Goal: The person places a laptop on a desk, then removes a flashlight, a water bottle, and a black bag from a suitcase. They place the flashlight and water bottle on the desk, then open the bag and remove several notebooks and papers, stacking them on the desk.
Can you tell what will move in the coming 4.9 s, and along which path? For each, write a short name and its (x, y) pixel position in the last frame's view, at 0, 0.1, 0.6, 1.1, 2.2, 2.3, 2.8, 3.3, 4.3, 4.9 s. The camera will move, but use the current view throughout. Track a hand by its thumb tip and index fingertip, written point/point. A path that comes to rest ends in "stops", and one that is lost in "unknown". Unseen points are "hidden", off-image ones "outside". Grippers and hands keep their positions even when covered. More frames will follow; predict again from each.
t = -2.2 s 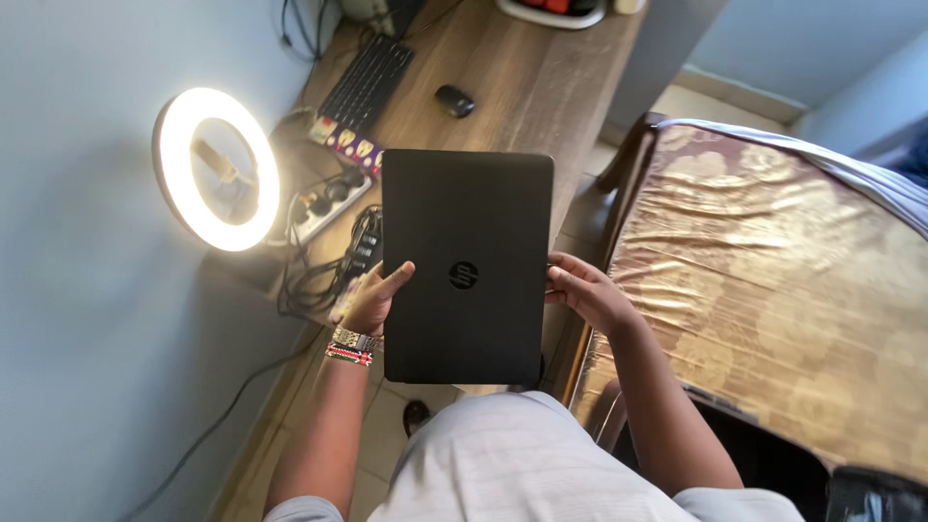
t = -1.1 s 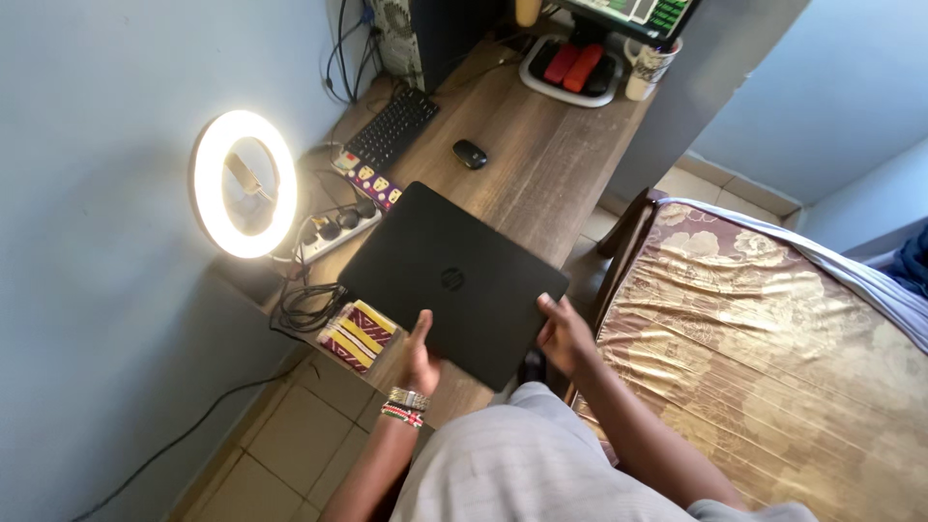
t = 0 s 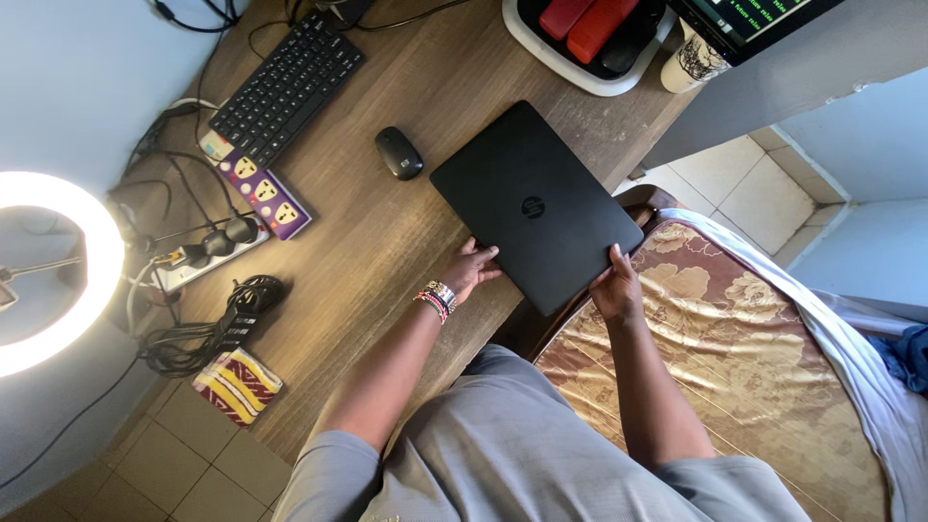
black HP laptop: (534, 207) (532, 196) (521, 146) (509, 120) (518, 100) (524, 102) (473, 141) stops
left hand: (495, 248)/(494, 237) (495, 239)/(494, 227) (491, 195)/(484, 180) (476, 178)/(468, 158) (395, 365)/(386, 322) (381, 388)/(372, 343) (324, 436)/(324, 397) (298, 452)/(310, 406) (308, 432)/(316, 383) (318, 442)/(325, 402)
right hand: (615, 248)/(609, 245) (613, 231)/(606, 230) (599, 186)/(599, 177) (589, 163)/(592, 154) (520, 209)/(547, 162) (516, 221)/(538, 176) (372, 430)/(370, 384) (363, 444)/(347, 403) outside/(367, 513) outside

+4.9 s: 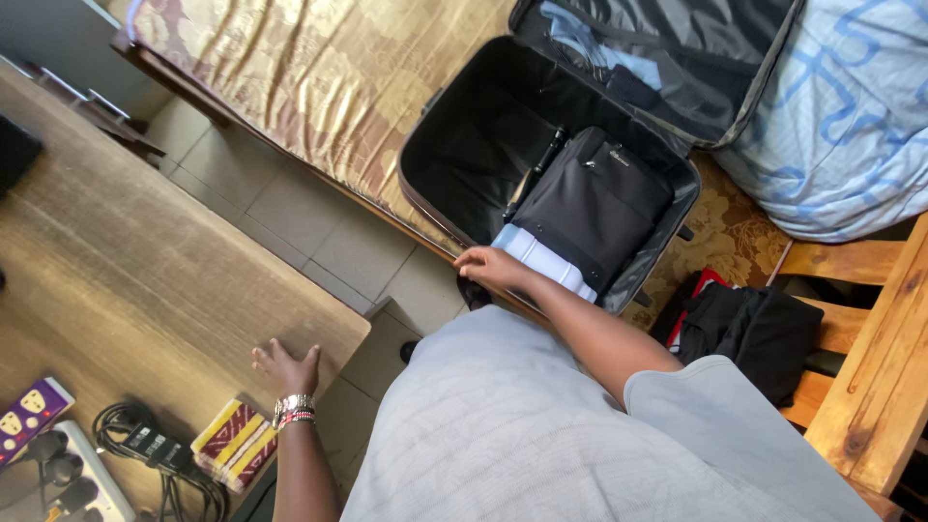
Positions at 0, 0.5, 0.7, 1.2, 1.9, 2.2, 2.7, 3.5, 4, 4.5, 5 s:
black and gold hair clipper: (519, 193) (534, 202) (537, 208) (479, 223) (375, 290) (396, 296) (400, 305) (327, 389) (299, 442) (282, 391) (306, 343)
black flashlight: (550, 152) (550, 152) (550, 152) (550, 152) (562, 138) (569, 165) (564, 179) (386, 394) outside (206, 408) (183, 169)
left hand: (321, 342)/(273, 332) (403, 323)/(390, 307) (420, 329)/(409, 308) (441, 308)/(433, 283) (415, 279)/(404, 276) (428, 281)/(415, 276) (425, 283)/(408, 278) (335, 414)/(320, 388) (289, 495)/(280, 457) (243, 417)/(250, 391) (264, 312)/(263, 312)
right hand: (464, 269)/(458, 262) (524, 216)/(516, 207) (533, 213)/(527, 209) (487, 227)/(480, 205) (530, 142)/(544, 130) (532, 141)/(545, 136) (560, 178)/(561, 168) (411, 385)/(390, 368) (318, 483)/(296, 470) (250, 395)/(235, 397) (213, 183)/(228, 207)

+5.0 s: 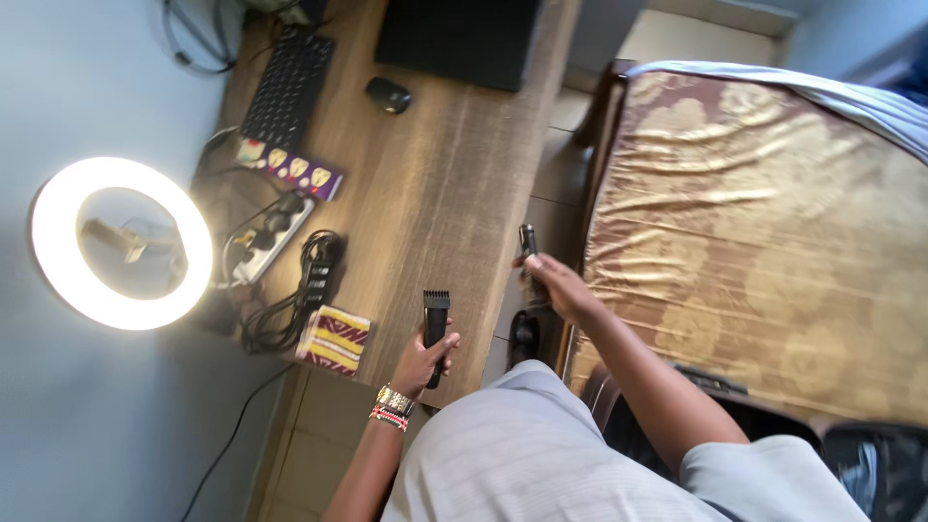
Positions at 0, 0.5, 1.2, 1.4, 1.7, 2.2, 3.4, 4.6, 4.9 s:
black and gold hair clipper: (435, 335) (394, 370) (351, 409) (367, 373) (419, 276) (446, 144) (454, 123) (426, 21) outside
black flashlight: (532, 261) (488, 241) (444, 270) (460, 196) (523, 54) outside outside stops
left hand: (453, 338)/(449, 324) (406, 354)/(411, 342) (349, 391)/(374, 384) (359, 364)/(383, 354) (405, 275)/(425, 267) (438, 159)/(441, 157) (463, 138)/(438, 131) (454, 156)/(411, 142) (462, 200)/(420, 164)
right hand: (528, 260)/(515, 267) (496, 221)/(474, 231) (448, 262)/(447, 252) (463, 197)/(462, 188) (521, 61)/(526, 51) outside (468, 120)/(464, 139) (457, 43)/(453, 64) outside

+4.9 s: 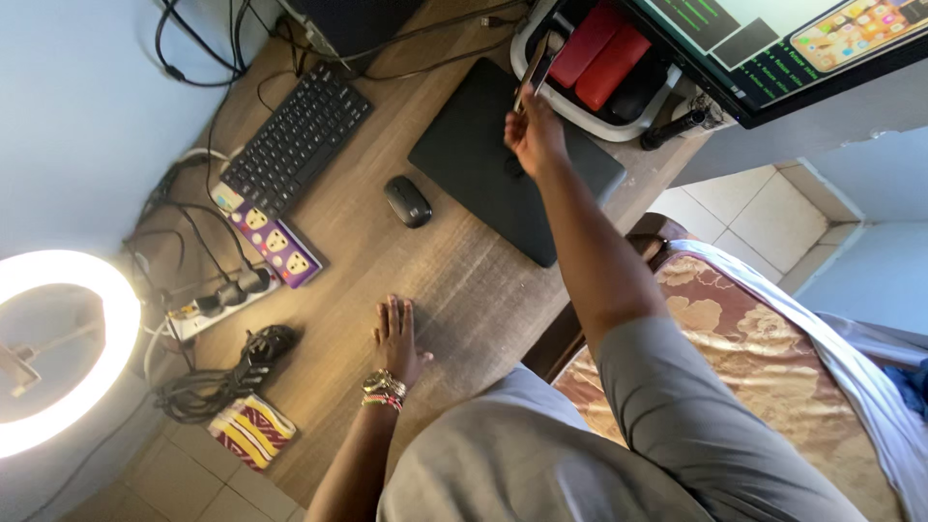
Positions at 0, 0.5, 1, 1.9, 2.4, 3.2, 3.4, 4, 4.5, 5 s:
black and gold hair clipper: (536, 75) (554, 34) (553, 23) (566, 51) (566, 51) (566, 51) (566, 51) hidden hidden hidden
left hand: (428, 358)/(404, 301) (426, 350)/(403, 290) (423, 346)/(401, 287) (368, 462)/(366, 412) (327, 507)/(327, 455) (316, 516)/(329, 461) (315, 507)/(336, 459) (323, 463)/(346, 427) (319, 483)/(337, 447) outside
right hand: (527, 91)/(521, 101) (538, 55)/(531, 57) (529, 47)/(524, 52) (440, 429)/(420, 366) (414, 430)/(404, 366) (418, 424)/(416, 367) (408, 424)/(420, 390) outside outside outside

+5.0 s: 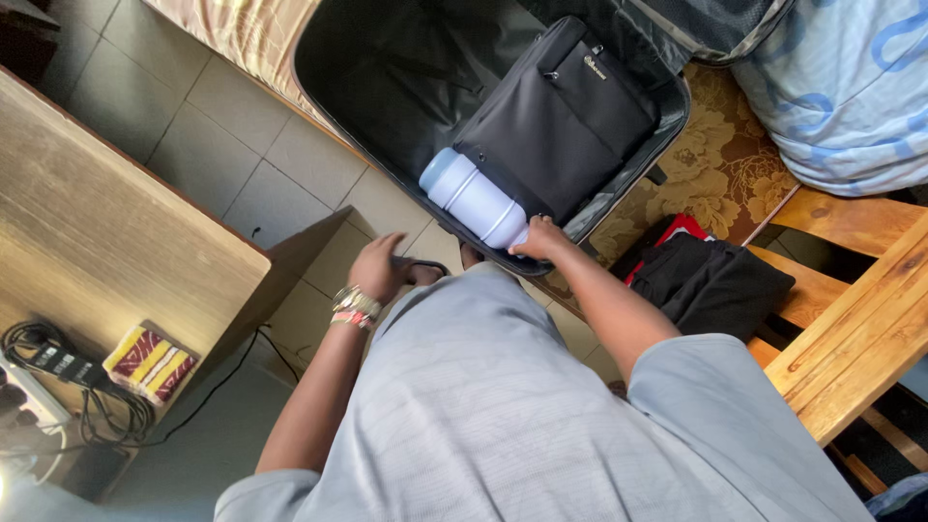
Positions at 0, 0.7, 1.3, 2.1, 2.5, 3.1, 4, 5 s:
lavender bottle with grey cap: (476, 200) (473, 190) (451, 169) (434, 178) (420, 160) (218, 434) (27, 464) outside
left hand: (411, 262)/(402, 234) (451, 269)/(458, 225) (445, 221)/(428, 166) (436, 256)/(424, 199) (358, 381)/(351, 357) (250, 488)/(250, 431) (81, 514)/(98, 450) (146, 331)/(85, 324)
right hand: (513, 252)/(537, 222) (503, 232)/(527, 200) (443, 176)/(458, 117) (445, 211)/(452, 195) (437, 198)/(448, 184) (258, 455)/(257, 440) (21, 502)/(8, 472) outside

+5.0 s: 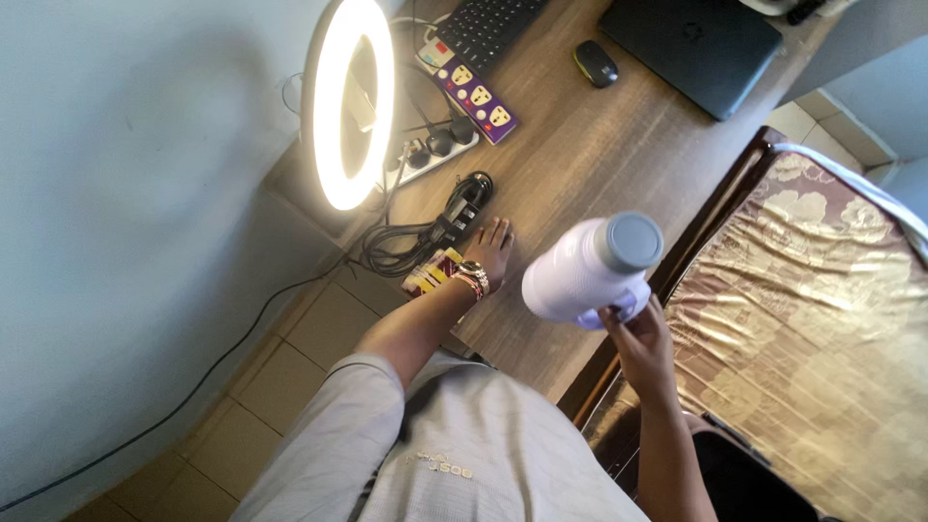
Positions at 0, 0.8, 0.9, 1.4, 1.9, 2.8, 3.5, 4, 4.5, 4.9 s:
lavender bottle with grey cap: (587, 270) outside outside outside outside outside stops
left hand: (504, 281)/(512, 233) (514, 264)/(530, 241) (515, 263)/(530, 239) (520, 259)/(535, 232) (517, 261)/(533, 233) (510, 266)/(526, 239) (484, 291)/(508, 233) (476, 302)/(490, 275) (408, 344)/(413, 312) (395, 267)/(365, 222)
right hand: (603, 313)/(610, 289) outside outside outside outside outside (493, 349)/(512, 321) (486, 368)/(507, 330) (509, 347)/(529, 311) (520, 351)/(537, 317)

